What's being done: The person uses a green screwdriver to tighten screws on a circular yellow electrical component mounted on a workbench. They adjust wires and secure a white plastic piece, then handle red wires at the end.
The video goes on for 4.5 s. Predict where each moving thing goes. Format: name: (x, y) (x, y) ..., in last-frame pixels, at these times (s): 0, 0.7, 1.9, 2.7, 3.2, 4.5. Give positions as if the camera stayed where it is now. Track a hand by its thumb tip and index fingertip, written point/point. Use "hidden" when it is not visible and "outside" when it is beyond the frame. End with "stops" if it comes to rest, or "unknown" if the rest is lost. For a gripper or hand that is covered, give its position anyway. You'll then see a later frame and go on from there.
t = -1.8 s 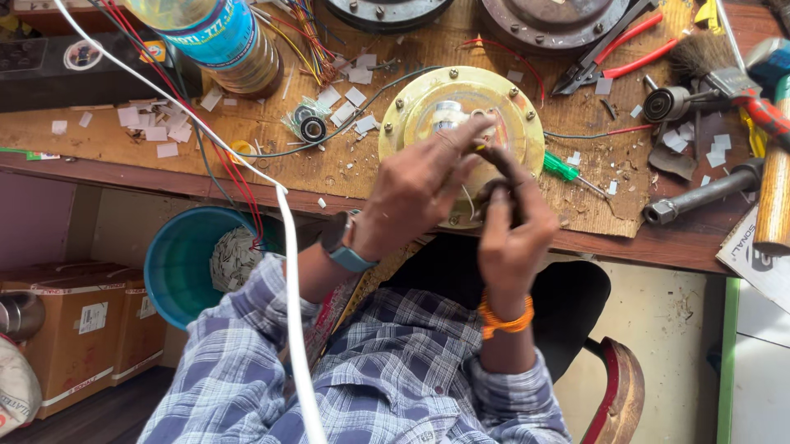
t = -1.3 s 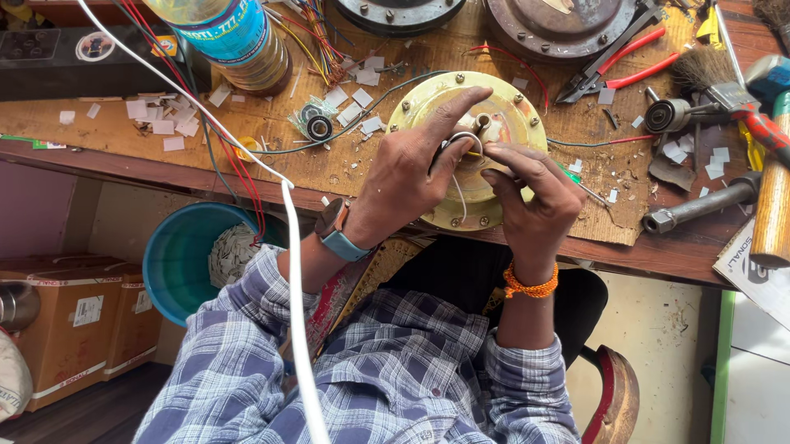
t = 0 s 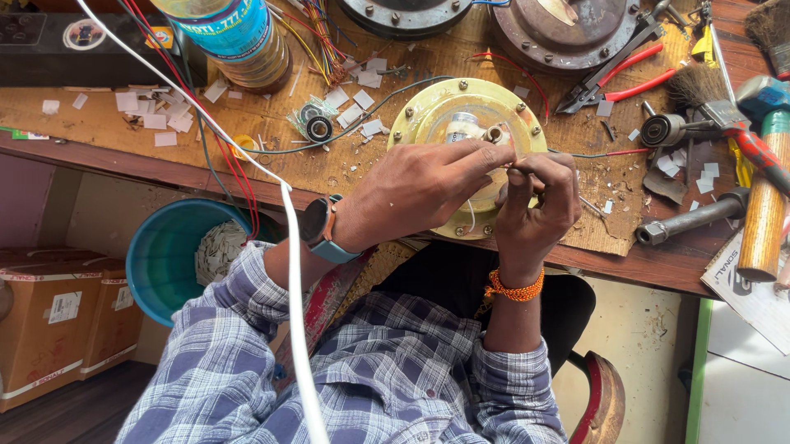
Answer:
green-handled screwdriver: (585, 203) (585, 203) (585, 203) (585, 203) (551, 187) (605, 195)
thin red, yellow and white motor wires: (510, 166) (498, 162) (507, 164) (492, 163) (466, 188) (465, 171)
left hand: (479, 183)/(511, 144) (492, 207)/(482, 165) (492, 162)/(491, 153) (467, 186)/(477, 140) (510, 163)/(495, 126) (486, 157)/(506, 135)
right hand: (516, 163)/(521, 162) (515, 161)/(521, 160) (508, 170)/(519, 158) (508, 165)/(517, 166) (569, 157)/(562, 146) (518, 201)/(533, 189)

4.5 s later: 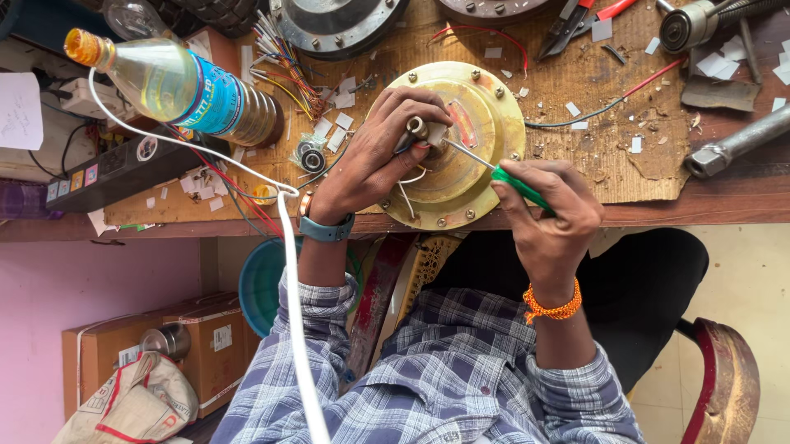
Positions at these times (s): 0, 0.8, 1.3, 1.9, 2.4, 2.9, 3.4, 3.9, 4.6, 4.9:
green-handled screwdriver: (506, 179) (498, 176) (489, 175) (502, 184) (478, 197) (476, 175) (481, 164) (482, 167) (481, 161) (477, 169)
thin red, yellow and white motor wires: (413, 174) (408, 178) (404, 178) (408, 182) (436, 159) (433, 162) (429, 158) (433, 152) (431, 155) (430, 158)
left hand: (432, 152)/(444, 121) (424, 153)/(436, 123) (422, 155)/(433, 125) (421, 159)/(432, 121) (414, 152)/(409, 105) (406, 149)/(414, 109) (406, 145)/(419, 108) (443, 164)/(424, 106) (435, 162)/(422, 109) (433, 175)/(425, 113)
right hand: (499, 180)/(509, 163) (493, 177)/(501, 174) (472, 184)/(485, 132) (479, 172)/(494, 122) (444, 171)/(470, 150) (455, 161)/(457, 146) (451, 149)/(455, 136) (452, 149)/(462, 143) (453, 148)/(463, 147) (449, 158)/(464, 156)

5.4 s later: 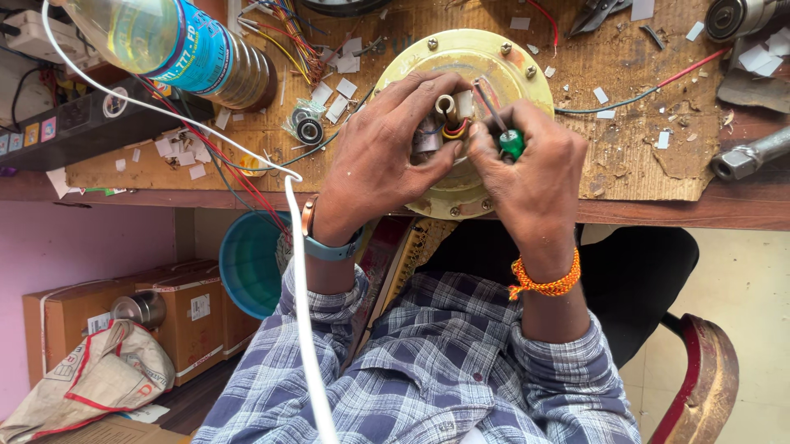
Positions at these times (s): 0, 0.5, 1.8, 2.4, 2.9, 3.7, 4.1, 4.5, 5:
green-handled screwdriver: (510, 142) (515, 139) (573, 168) (538, 174) (533, 172) (540, 149) (547, 140) (561, 141) (510, 117)
left hand: (457, 148)/(461, 76) (462, 141)/(452, 77) (441, 139)/(446, 83) (436, 146)/(464, 98) (438, 140)/(460, 90) (442, 134)/(458, 88) (446, 132)/(456, 86) (460, 123)/(456, 83) (461, 124)/(447, 72)
right hand: (475, 128)/(491, 133) (476, 120)/(496, 124) (596, 107)/(615, 73) (524, 180)/(544, 169) (517, 171)/(534, 158) (510, 148)/(538, 134) (517, 136)/(535, 118) (515, 132)/(528, 122) (477, 113)/(492, 114)

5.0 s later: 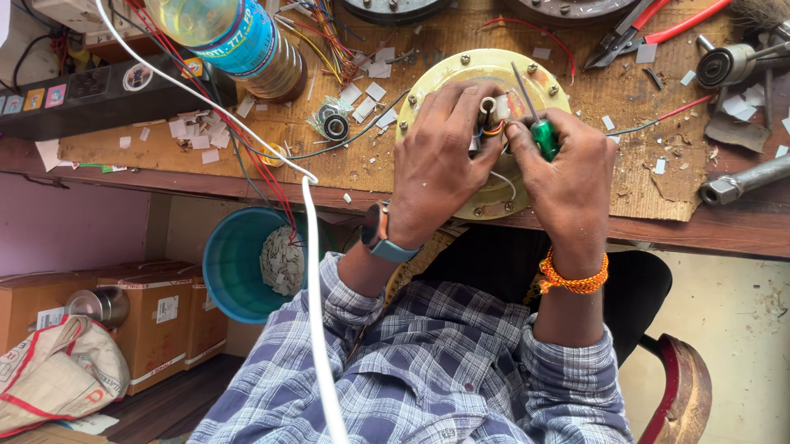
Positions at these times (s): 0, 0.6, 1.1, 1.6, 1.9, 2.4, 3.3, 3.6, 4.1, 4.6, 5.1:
green-handled screwdriver: (542, 133) (540, 139) (649, 124) (689, 161) (697, 181) (592, 165) (565, 176) (561, 172) (557, 178) (565, 175) (575, 165)
thin red, yellow and white motor wires: (495, 132) (500, 136) (504, 131) (493, 136) (487, 141) (481, 143) stops
left hand: (499, 135)/(495, 85) (503, 141)/(499, 87) (509, 135)/(504, 89) (497, 138)/(509, 95) (491, 141)/(506, 96) (479, 152)/(506, 100) stops
right hand: (512, 127)/(524, 129) (509, 124)/(524, 129) (630, 100)/(608, 104) (672, 163)/(736, 126) (645, 155)/(704, 143) (598, 178)/(641, 178) (569, 174)/(611, 191) (564, 174)/(606, 187) (560, 182)/(600, 193) (555, 188)/(604, 185) (562, 163)/(616, 151)

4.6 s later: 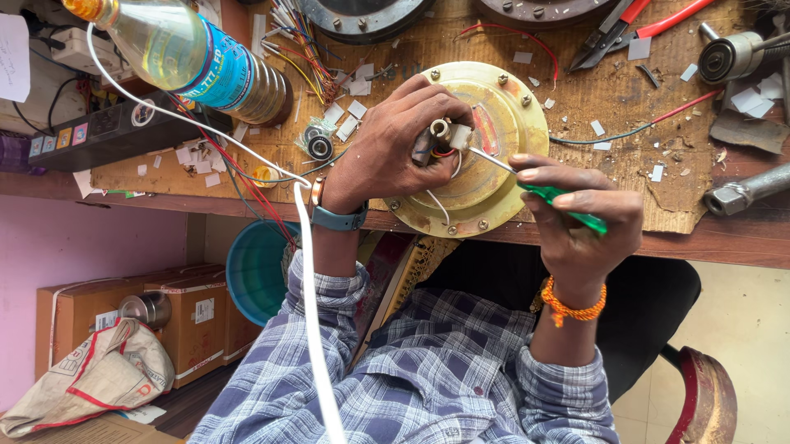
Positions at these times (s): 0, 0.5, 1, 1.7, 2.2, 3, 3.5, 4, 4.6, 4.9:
green-handled screwdriver: (533, 185) (548, 173) (546, 164) (554, 157) (547, 166) (540, 168) (534, 177) (537, 168) (535, 179) (531, 180)
right hand: (524, 199)/(575, 195) (533, 171)/(592, 156) (546, 165)/(604, 140) (540, 159)/(612, 124) (531, 174)/(597, 134) (539, 162)/(604, 124) (518, 179)/(598, 144) (529, 172)/(582, 153) (530, 182)/(574, 180) (523, 184)/(570, 181)

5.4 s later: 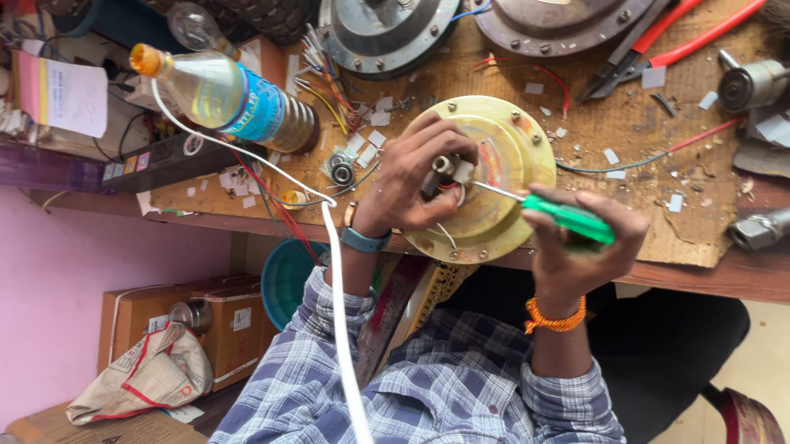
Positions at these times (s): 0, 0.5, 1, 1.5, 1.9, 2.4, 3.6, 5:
green-handled screwdriver: (543, 207) (543, 209) (545, 200) (550, 191) (550, 192) (555, 183) (555, 196) (549, 190)
right hand: (524, 210)/(589, 194) (531, 221)/(603, 193) (533, 198)/(597, 178) (564, 178)/(598, 190) (571, 181)/(599, 197) (545, 178)/(618, 143) (551, 201)/(607, 179) (537, 188)/(603, 154)

